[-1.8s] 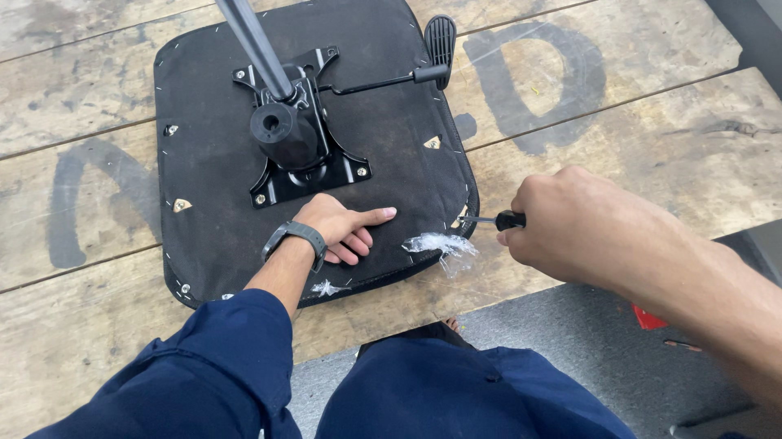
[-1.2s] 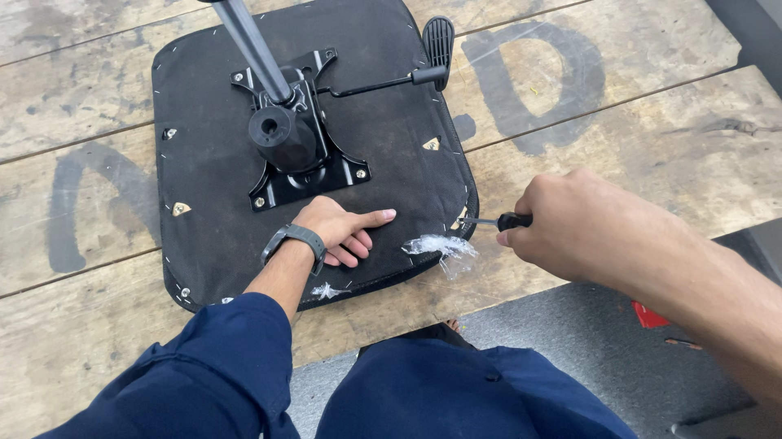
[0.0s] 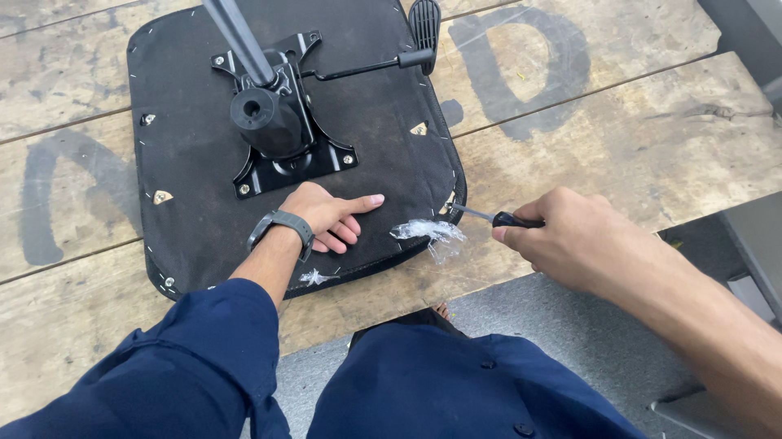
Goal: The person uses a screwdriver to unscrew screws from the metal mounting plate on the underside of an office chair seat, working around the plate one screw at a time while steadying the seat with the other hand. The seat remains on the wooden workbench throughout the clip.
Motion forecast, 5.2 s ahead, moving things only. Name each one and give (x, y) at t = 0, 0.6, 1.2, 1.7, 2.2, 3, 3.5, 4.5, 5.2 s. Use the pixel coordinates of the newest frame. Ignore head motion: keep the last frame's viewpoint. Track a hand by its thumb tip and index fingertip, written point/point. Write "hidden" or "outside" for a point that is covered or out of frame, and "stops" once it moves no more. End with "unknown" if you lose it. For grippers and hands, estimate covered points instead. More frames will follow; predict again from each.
black-handled screwdriver: (510, 221) (505, 179) (496, 168) (526, 176) (525, 177) (511, 182) (526, 207) (420, 136) (403, 118)
left hand: (381, 202)/(351, 230) (382, 199)/(351, 227) (384, 198)/(353, 227) (383, 199)/(354, 226) (385, 193)/(358, 221) (387, 193)/(360, 226) (385, 188)/(355, 226) (265, 219)/(241, 193) (270, 215)/(251, 193)
right hand: (497, 234)/(516, 236) (527, 208)/(512, 172) (511, 170)/(503, 158) (534, 158)/(538, 162) (551, 195)/(552, 163) (517, 198)/(545, 191) (527, 194)/(531, 235) (428, 144)/(445, 141) (417, 130)/(428, 99)

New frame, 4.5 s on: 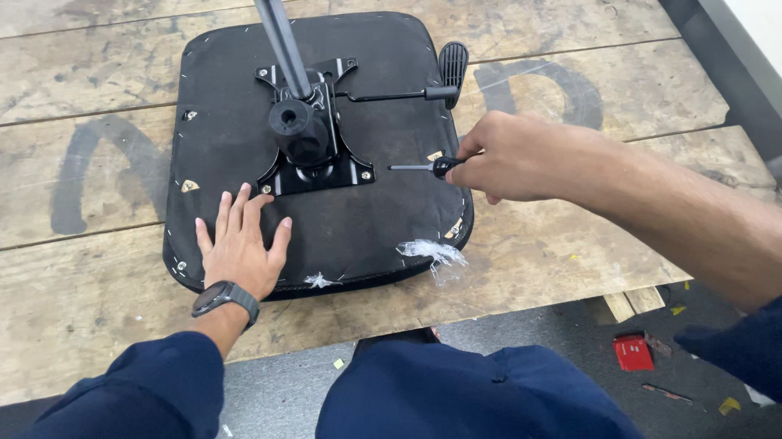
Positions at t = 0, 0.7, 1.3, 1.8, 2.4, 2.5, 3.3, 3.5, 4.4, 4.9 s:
black-handled screwdriver: (446, 167) (432, 149) (427, 149) (417, 141) (403, 135) (396, 133) (396, 126) (392, 129) (300, 147) (288, 150)
left hand: (287, 223)/(268, 196) (292, 220)/(277, 197) (293, 221)/(278, 196) (293, 220)/(279, 196) (292, 220)/(279, 196) (292, 220)/(279, 196) (295, 225)/(281, 201) stops
right hand: (453, 175)/(468, 175) (444, 161)/(457, 135) (447, 160)/(439, 137) (439, 150)/(427, 128) (433, 136)/(415, 129) (435, 115)/(395, 130) (416, 101)/(400, 104) (416, 102)/(403, 109) (326, 132)/(298, 123) (318, 132)/(288, 130)

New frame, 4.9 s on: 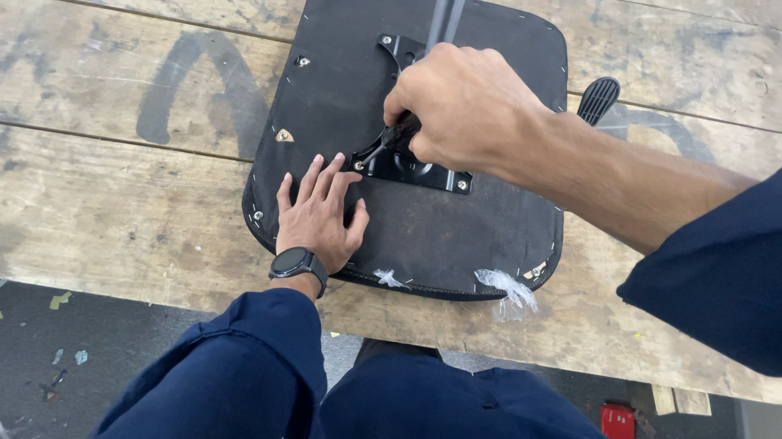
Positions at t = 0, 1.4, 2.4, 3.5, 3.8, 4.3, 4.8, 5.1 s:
black-handled screwdriver: (393, 137) (371, 117) (365, 117) (380, 141) (409, 161) (551, 211) (644, 236) (649, 249)
left hand: (358, 206)/(354, 177) (358, 208)/(351, 179) (356, 207)/(349, 179) (353, 209)/(349, 179) (353, 206)/(348, 174) (346, 202)/(342, 172) (351, 191)/(337, 166) (353, 188)/(340, 165)
right hand: (434, 129)/(401, 114) (373, 94)/(369, 102) (377, 101)/(366, 107) (396, 134)/(410, 130) (403, 174)/(419, 152) (568, 219)/(576, 202) (674, 203)/(678, 211) (697, 218)/(698, 219)

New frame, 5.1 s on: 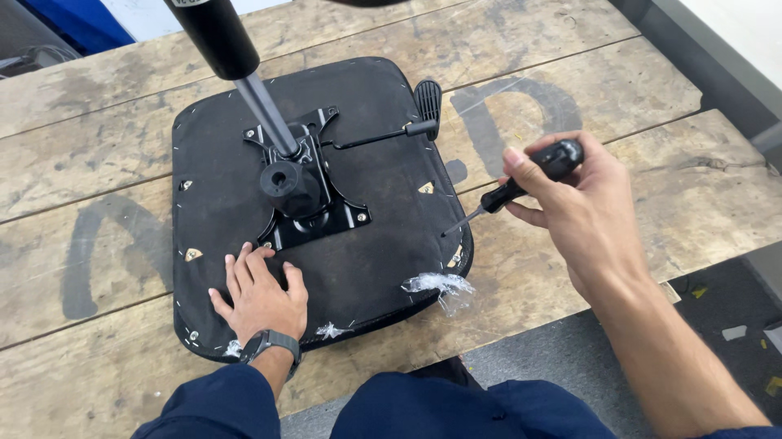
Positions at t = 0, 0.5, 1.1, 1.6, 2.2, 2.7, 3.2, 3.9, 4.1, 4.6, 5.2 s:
black-handled screwdriver: (502, 195) (514, 205) (524, 218) (513, 235) (493, 229) (493, 228) (484, 222) (480, 233) (489, 239) (476, 232) (480, 230)
right hand: (511, 155)/(523, 154) (523, 192)/(553, 166) (528, 210)/(560, 184) (514, 227)/(535, 201) (502, 206)/(504, 161) (483, 170)/(506, 172) (480, 185)/(513, 178) (468, 188)/(503, 195) (486, 177)/(509, 192) (471, 197)/(489, 198) (489, 184)/(490, 174)

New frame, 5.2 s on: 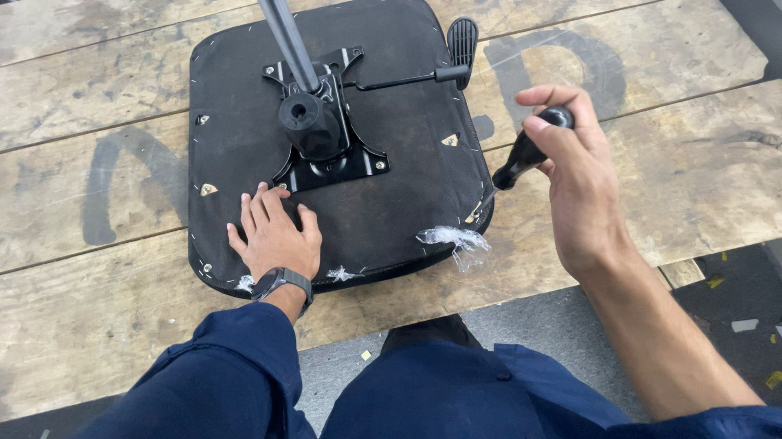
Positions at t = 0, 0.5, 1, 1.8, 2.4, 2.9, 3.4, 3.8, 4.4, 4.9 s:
black-handled screwdriver: (512, 169) (525, 185) (513, 182) (515, 191) (515, 175) (523, 180) (522, 182) (523, 174) (528, 186) (518, 169)
right hand: (529, 115)/(529, 108) (523, 121)/(547, 141) (508, 142)/(543, 142) (515, 147)/(552, 146) (523, 132)/(536, 134) (544, 114)/(559, 121) (525, 138)/(560, 134) (555, 119)/(563, 116) (543, 117)/(563, 138) (525, 122)/(543, 117)

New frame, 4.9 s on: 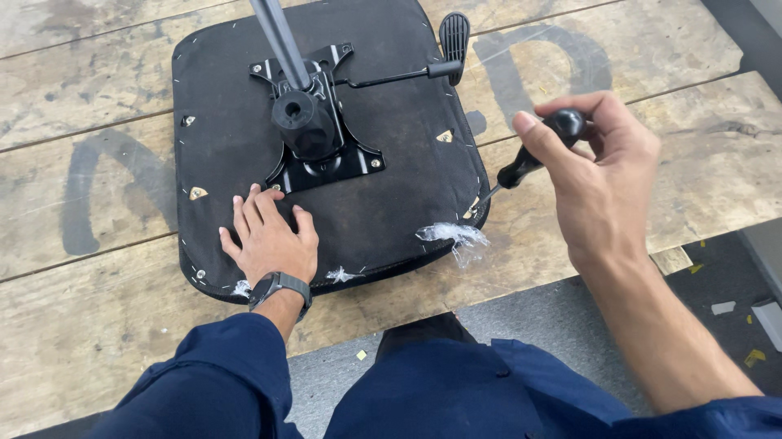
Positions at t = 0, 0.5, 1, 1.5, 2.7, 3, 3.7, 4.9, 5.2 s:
right hand: (525, 122)/(542, 117) (544, 117)/(558, 98) (524, 112)/(550, 129) (508, 111)/(514, 118) (534, 116)/(553, 121) (521, 115)/(518, 120) (536, 108)/(507, 112) (496, 146)/(515, 161) (521, 127)/(522, 115)

